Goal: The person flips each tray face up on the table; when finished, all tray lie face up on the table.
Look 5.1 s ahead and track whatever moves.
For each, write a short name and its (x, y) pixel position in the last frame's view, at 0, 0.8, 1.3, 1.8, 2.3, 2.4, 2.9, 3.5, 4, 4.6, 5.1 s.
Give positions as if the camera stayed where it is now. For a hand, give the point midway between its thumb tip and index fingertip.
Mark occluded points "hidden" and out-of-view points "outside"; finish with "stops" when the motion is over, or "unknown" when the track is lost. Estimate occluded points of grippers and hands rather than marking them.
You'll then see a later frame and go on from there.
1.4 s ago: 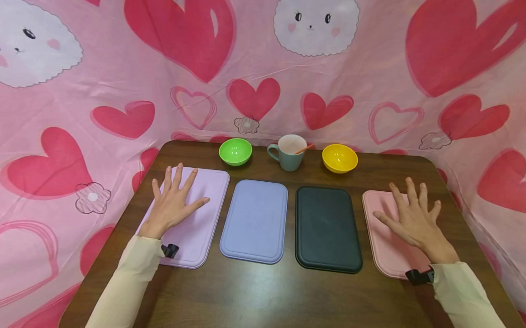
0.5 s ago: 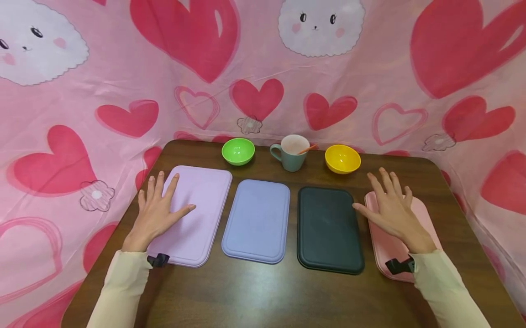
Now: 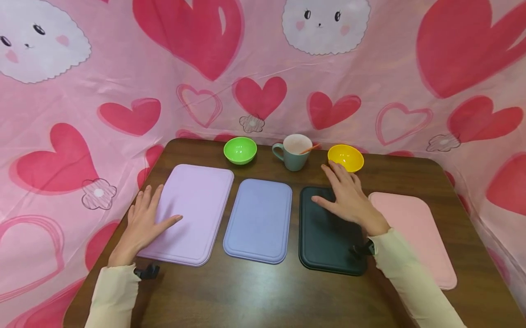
left hand: (167, 201) (154, 224) (149, 231) (145, 238) (146, 242) (146, 243) (145, 245) (146, 246) (145, 246) (138, 241) (133, 230)
right hand: (320, 183) (268, 181) (247, 181) (236, 182) (232, 181) (231, 182) (229, 182) (227, 186) unknown

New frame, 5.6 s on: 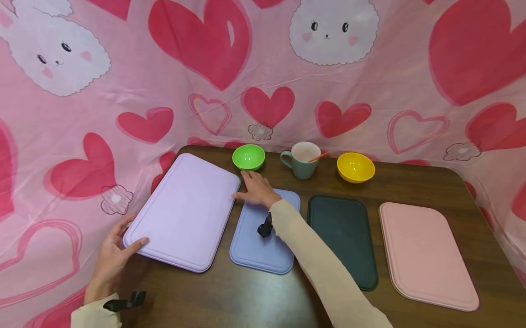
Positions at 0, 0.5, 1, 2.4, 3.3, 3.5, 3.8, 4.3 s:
lilac plastic tray: (186, 210) (182, 206) (183, 204) (203, 205) (219, 204) (222, 204) (223, 207) (224, 211)
left hand: (139, 229) (137, 223) (138, 219) (180, 232) (206, 238) (211, 239) (217, 243) (180, 214)
right hand: (235, 183) (231, 178) (221, 175) (210, 171) (220, 176) (224, 176) (229, 178) (236, 179)

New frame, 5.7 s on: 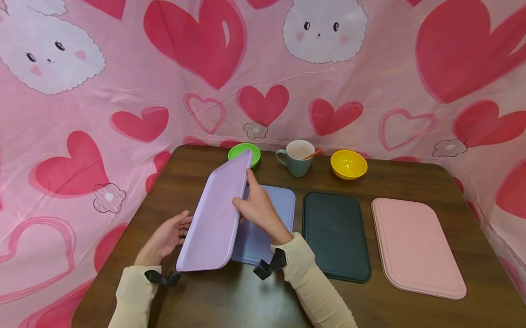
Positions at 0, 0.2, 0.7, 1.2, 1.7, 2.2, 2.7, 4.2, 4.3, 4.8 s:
lilac plastic tray: (217, 209) (213, 208) (206, 207) (197, 208) (190, 212) stops
left hand: (190, 218) (188, 217) (170, 215) (162, 216) (150, 215) (148, 214) stops
right hand: (240, 182) (240, 184) (235, 188) (227, 196) (220, 204) (216, 209) (220, 208) (215, 217) (215, 217) (218, 212)

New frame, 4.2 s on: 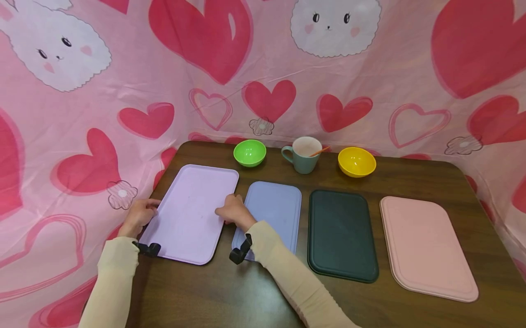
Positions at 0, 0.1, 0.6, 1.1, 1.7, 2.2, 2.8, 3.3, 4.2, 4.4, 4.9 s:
left hand: (153, 210) (154, 209) (155, 207) (153, 201) (185, 201) (220, 220) (236, 239) (238, 245) (243, 248) stops
right hand: (220, 214) (221, 215) (223, 210) (228, 200) (250, 186) (274, 183) (293, 182) (295, 186) (293, 189) (292, 190) (289, 192)

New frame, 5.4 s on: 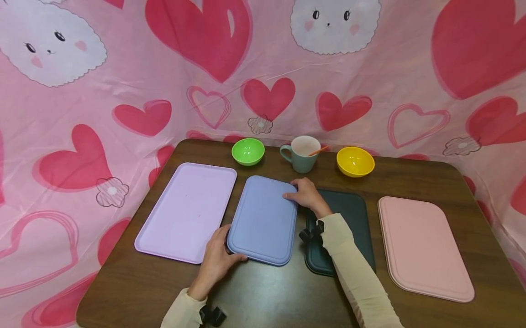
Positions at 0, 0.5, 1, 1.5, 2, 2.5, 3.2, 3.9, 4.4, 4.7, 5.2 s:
blue plastic tray: (264, 219) (259, 214) (258, 211) (259, 211) (264, 210) (268, 209) (282, 205) (286, 207) (285, 209) stops
left hand: (237, 244) (232, 236) (233, 233) (239, 234) (250, 235) (260, 237) (286, 241) (301, 246) (305, 252) (276, 221) (257, 217)
right hand: (288, 190) (285, 188) (283, 187) (282, 187) (285, 181) (285, 177) (286, 177) (300, 183) (304, 187) (306, 187) (309, 189)

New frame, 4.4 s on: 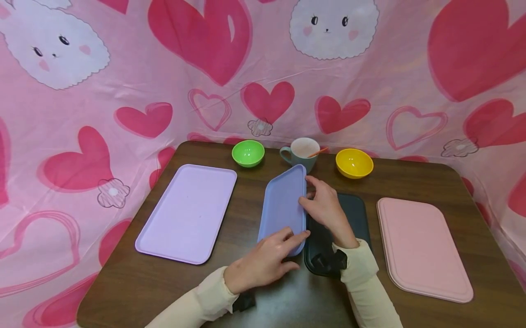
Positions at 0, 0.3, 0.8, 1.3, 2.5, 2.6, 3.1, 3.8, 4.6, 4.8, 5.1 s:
blue plastic tray: (284, 209) (284, 211) (285, 212) (286, 214) (273, 217) (270, 217) (264, 219) (260, 219) stops
left hand: (304, 251) (275, 221) (256, 217) (255, 217) (237, 210) (235, 209) stops
right hand: (303, 188) (305, 188) (308, 189) (312, 191) (302, 205) (300, 206) (289, 209) (284, 212) stops

